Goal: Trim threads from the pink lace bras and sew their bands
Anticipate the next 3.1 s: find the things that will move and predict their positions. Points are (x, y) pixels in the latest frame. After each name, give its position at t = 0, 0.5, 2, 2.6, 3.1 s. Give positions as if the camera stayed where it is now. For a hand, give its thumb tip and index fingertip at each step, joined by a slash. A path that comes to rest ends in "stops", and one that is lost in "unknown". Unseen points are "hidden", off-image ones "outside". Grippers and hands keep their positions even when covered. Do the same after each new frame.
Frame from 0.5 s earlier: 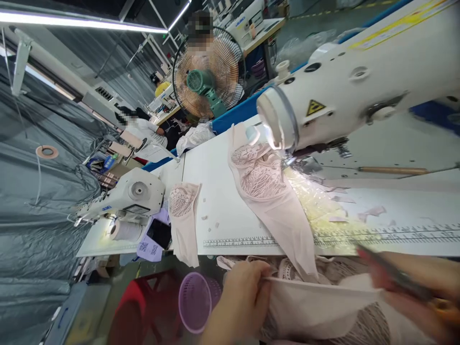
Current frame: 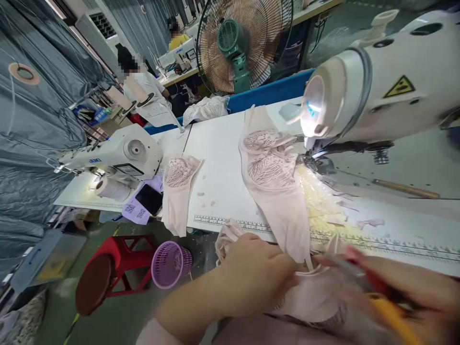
red and orange scissors: hidden (339, 276) (394, 266) (398, 254) (351, 255)
pink lace bra: (309, 297) (282, 284) (308, 297) (332, 303) (312, 292)
left hand: (298, 281)/(289, 277) (224, 242)/(235, 238) (304, 256)/(291, 209) (341, 261)/(335, 260) (318, 246)/(297, 256)

